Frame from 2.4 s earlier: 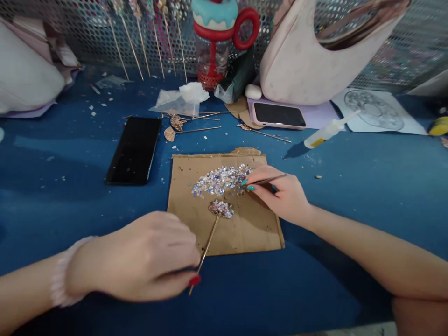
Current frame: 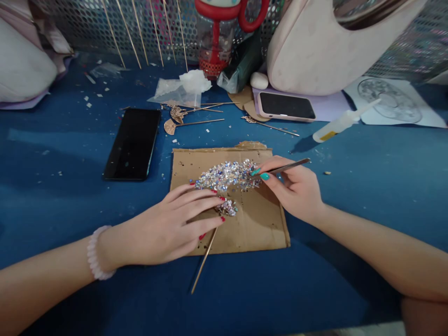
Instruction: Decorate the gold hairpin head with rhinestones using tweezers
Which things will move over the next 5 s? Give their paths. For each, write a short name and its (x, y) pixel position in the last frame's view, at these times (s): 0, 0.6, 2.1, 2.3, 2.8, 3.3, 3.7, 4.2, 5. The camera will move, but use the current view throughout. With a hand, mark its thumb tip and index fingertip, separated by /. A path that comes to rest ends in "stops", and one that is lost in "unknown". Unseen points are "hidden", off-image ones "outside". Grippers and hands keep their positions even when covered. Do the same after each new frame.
right hand: (262, 173)/(257, 175) (263, 173)/(259, 175) (260, 176)/(255, 178) (261, 174)/(256, 177) (265, 171)/(259, 172) (266, 170)/(260, 172) (268, 169)/(262, 170) stops

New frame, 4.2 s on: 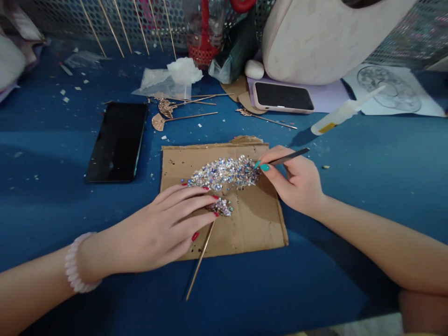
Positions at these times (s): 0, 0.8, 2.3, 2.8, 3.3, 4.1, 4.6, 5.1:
left hand: (192, 226)/(216, 217) (191, 226)/(215, 218) (192, 233)/(215, 231) (192, 239)/(212, 237) (191, 239)/(211, 238) (195, 243)/(206, 241) (193, 238)/(206, 238) (189, 236)/(206, 236)
right hand: (265, 165)/(259, 166) (264, 162)/(258, 163) (261, 169)/(254, 172) (260, 170)/(252, 175) (262, 166)/(256, 171) (262, 164)/(256, 166) (262, 163)/(257, 164) (261, 166)/(257, 168)

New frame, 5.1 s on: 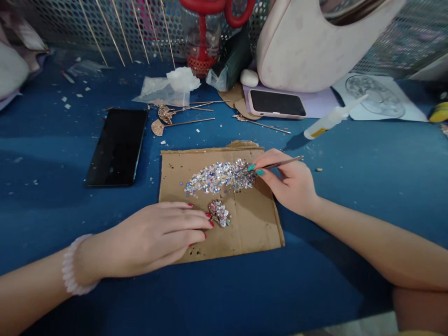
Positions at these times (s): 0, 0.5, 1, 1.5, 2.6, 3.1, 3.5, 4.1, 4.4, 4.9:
metal tweezers: (273, 165) (268, 170) (275, 166) (269, 170) (272, 166) (271, 165) (274, 165) (261, 196) stops
right hand: (257, 168)/(253, 171) (255, 173)/(249, 177) (261, 169)/(255, 171) (258, 172)/(252, 176) (260, 168)/(253, 171) (260, 167)/(254, 170) (261, 165)/(256, 169) (250, 197)/(245, 205) (251, 197)/(246, 204) (248, 199)/(244, 205)

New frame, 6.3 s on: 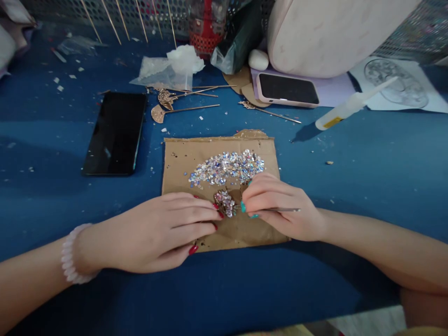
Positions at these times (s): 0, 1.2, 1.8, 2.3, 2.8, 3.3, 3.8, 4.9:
metal tweezers: (268, 209) (271, 185) (270, 181) (277, 166) (282, 164) (278, 167) (283, 166) (279, 162)
right hand: (252, 210)/(245, 215) (253, 185)/(248, 192) (256, 178)/(249, 186) (261, 167)/(254, 172) (264, 166)/(257, 169) (262, 169)/(254, 173) (265, 170)/(257, 172) (262, 166)/(257, 169)

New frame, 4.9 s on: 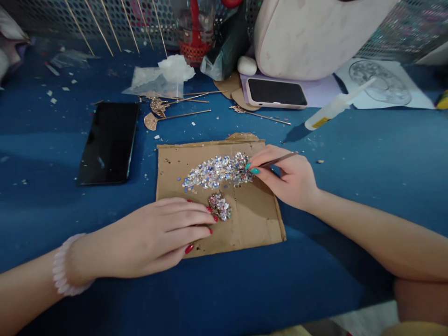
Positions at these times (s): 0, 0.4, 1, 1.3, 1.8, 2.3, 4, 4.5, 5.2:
metal tweezers: (270, 163) (269, 165) (269, 165) (269, 164) (277, 160) (269, 163) (271, 162) (279, 153) (275, 154)
right hand: (254, 168)/(249, 171) (253, 169)/(248, 174) (253, 167)/(248, 172) (254, 165)/(247, 172) (259, 164)/(253, 167) (255, 165)/(248, 169) (252, 167)/(248, 169) (261, 159)/(257, 162) (259, 157)/(252, 162)

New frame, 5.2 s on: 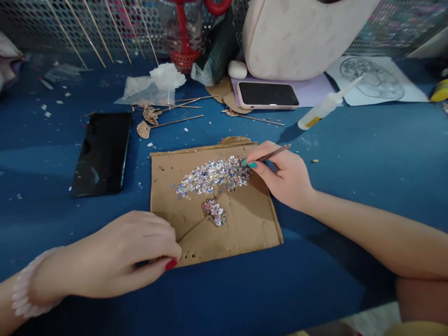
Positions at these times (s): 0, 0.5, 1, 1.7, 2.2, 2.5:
left hand: (168, 248)/(173, 267) (169, 244)/(176, 261) (169, 244)/(176, 260) stops

